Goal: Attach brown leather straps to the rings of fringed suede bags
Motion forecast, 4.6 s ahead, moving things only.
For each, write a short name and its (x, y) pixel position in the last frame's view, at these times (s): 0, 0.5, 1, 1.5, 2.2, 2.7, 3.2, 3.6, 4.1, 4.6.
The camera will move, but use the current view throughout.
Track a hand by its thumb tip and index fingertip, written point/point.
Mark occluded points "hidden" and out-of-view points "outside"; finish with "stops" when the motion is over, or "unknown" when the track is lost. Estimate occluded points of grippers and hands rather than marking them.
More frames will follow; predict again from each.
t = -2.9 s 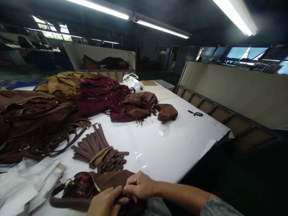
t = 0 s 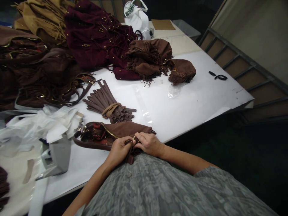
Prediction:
brown leather strap: (91, 146) (89, 157) (90, 138) (91, 139) (89, 146) (90, 150) (92, 150) (92, 149) (92, 139) (89, 136)
left hand: (134, 142)/(135, 146) (134, 144)/(137, 146) (136, 143)/(136, 142) (136, 140)/(136, 135) (132, 136)/(132, 134) (135, 139)/(135, 135) (136, 140)/(134, 137) (137, 140)/(135, 138) (131, 133)/(131, 130) (129, 137)/(130, 138)
right hand: (133, 146)/(134, 137) (133, 147)/(135, 140) (134, 137)/(140, 141) (137, 128)/(141, 135) (137, 131)/(137, 134) (133, 135)/(136, 138) (132, 130)/(138, 136) (137, 133)/(144, 139) (134, 122)/(135, 129) (135, 134)/(137, 135)

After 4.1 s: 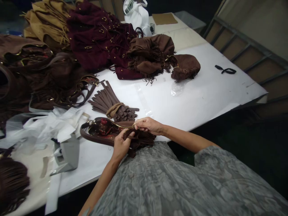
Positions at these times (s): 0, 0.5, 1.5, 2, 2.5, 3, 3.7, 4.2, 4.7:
brown leather strap: (96, 139) (93, 136) (90, 141) (85, 150) (91, 135) (92, 134) (93, 134) (93, 133) (100, 130)
left hand: (133, 132)/(133, 130) (131, 137)/(133, 137) (127, 134)/(128, 132) (126, 134)/(128, 135) (123, 140)/(130, 131) (124, 141)/(129, 133) (129, 144)/(133, 139) (130, 142)/(134, 135) (136, 138)/(139, 136)
right hand: (135, 122)/(137, 129) (137, 134)/(140, 134) (130, 141)/(129, 127) (130, 137)/(130, 134) (135, 131)/(134, 131) (134, 133)/(133, 129) (130, 136)/(128, 132) (142, 131)/(136, 129) (142, 136)/(144, 136)

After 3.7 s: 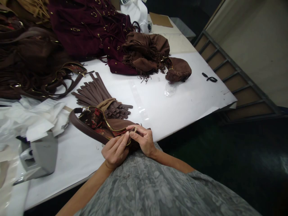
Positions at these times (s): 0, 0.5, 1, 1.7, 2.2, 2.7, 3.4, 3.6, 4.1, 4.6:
brown fringed suede bag: (115, 127) (115, 128) (117, 127) (110, 126) (105, 127) (109, 131) (109, 129) (111, 129) (108, 136) (94, 138)
brown leather strap: (86, 130) (87, 129) (93, 126) (86, 127) (75, 136) (72, 144) (72, 141) (76, 131) (63, 124) (32, 137)
left hand: (126, 142)/(132, 136) (128, 139)/(135, 131) (134, 135)/(137, 133) (123, 137)/(134, 134) (129, 139)/(126, 128) (128, 143)/(130, 138) (127, 135)/(127, 132) (120, 126)/(120, 124) (96, 129)/(101, 125) (82, 129)/(85, 132)
right hand: (130, 132)/(127, 129) (142, 128)/(135, 125) (140, 134)/(141, 133) (131, 135)/(136, 138) (126, 129)/(131, 134) (130, 136)/(134, 141) (133, 128)/(130, 133) (125, 134)/(125, 122) (107, 131)/(109, 127) (84, 140)/(83, 140)

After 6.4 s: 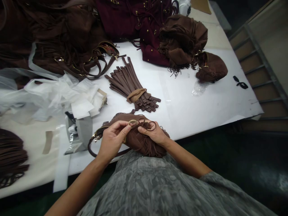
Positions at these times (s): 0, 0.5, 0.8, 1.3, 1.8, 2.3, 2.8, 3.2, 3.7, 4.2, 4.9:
brown fringed suede bag: (137, 136) (151, 133) (160, 131) (167, 130) (174, 130) (160, 129) (166, 126) (185, 130) (207, 135) (175, 128) (177, 126)
brown leather strap: (94, 154) (117, 153) (125, 146) (136, 148) (147, 145) (123, 151) (135, 143) (174, 128) (262, 124) (190, 150) (158, 162)
left hand: (132, 127)/(131, 125) (153, 124)/(152, 121) (162, 127)/(162, 123) (174, 126)/(174, 121) (178, 125)/(175, 121) (145, 148)/(142, 139) (138, 146)/(145, 135) (181, 138)/(178, 140) unknown
right hand: (139, 129)/(137, 124) (165, 123)/(159, 115) (172, 120)/(167, 118) (179, 118)/(172, 119) (189, 125)/(175, 118) (176, 119)/(169, 115) (181, 113)/(175, 104) (187, 119)/(180, 112) (196, 120)/(189, 115) (191, 113)/(185, 107) (197, 138)/(191, 136)

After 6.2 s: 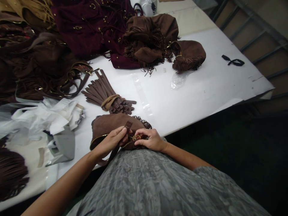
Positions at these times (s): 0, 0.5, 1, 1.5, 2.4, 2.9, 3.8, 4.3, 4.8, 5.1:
brown fringed suede bag: (119, 127) (120, 128) (119, 129) (121, 129) (122, 130) (123, 129) (124, 130) (123, 129) (121, 133) (121, 132)
brown leather strap: (109, 158) (103, 164) (103, 163) (104, 158) (109, 155) (109, 155) (108, 154) (108, 153) (100, 164) (121, 150)
left hand: (129, 130)/(131, 135) (122, 136)/(116, 150) (124, 135)/(121, 146) (128, 137)/(125, 142) (127, 134)/(123, 140) (129, 137)/(127, 142) (130, 140)/(127, 144) (128, 143)/(124, 147) (129, 155)/(124, 161) (127, 149)/(131, 143)
right hand: (135, 144)/(135, 137) (132, 146)/(132, 140) (132, 147)/(131, 140) (133, 146)/(132, 137) (132, 146)/(132, 139) (133, 146)/(131, 138) (132, 147)/(131, 141) (131, 148)/(129, 142) (132, 151)/(130, 148) (133, 144)/(132, 139)

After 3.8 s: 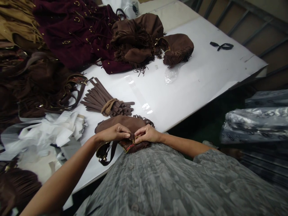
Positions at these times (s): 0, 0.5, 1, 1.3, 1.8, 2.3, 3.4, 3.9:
brown fringed suede bag: (125, 129) (124, 129) (123, 132) stops
brown leather strap: (112, 153) (113, 152) (107, 164) (125, 149) (115, 156) (123, 148) (89, 169) (119, 149)
left hand: (131, 137)/(130, 142) (130, 140)/(128, 146) (134, 151)/(129, 158) (131, 147)/(134, 140) (130, 142)/(130, 145) (129, 149)/(129, 143) (117, 146)/(119, 143) (123, 152)/(123, 147)
right hand: (135, 144)/(133, 139) (134, 144)/(132, 140) (135, 147)/(134, 145) (135, 141)/(134, 137) (132, 149)/(131, 145) (129, 147)/(131, 148) (118, 147)/(120, 148) (124, 147)/(128, 149)

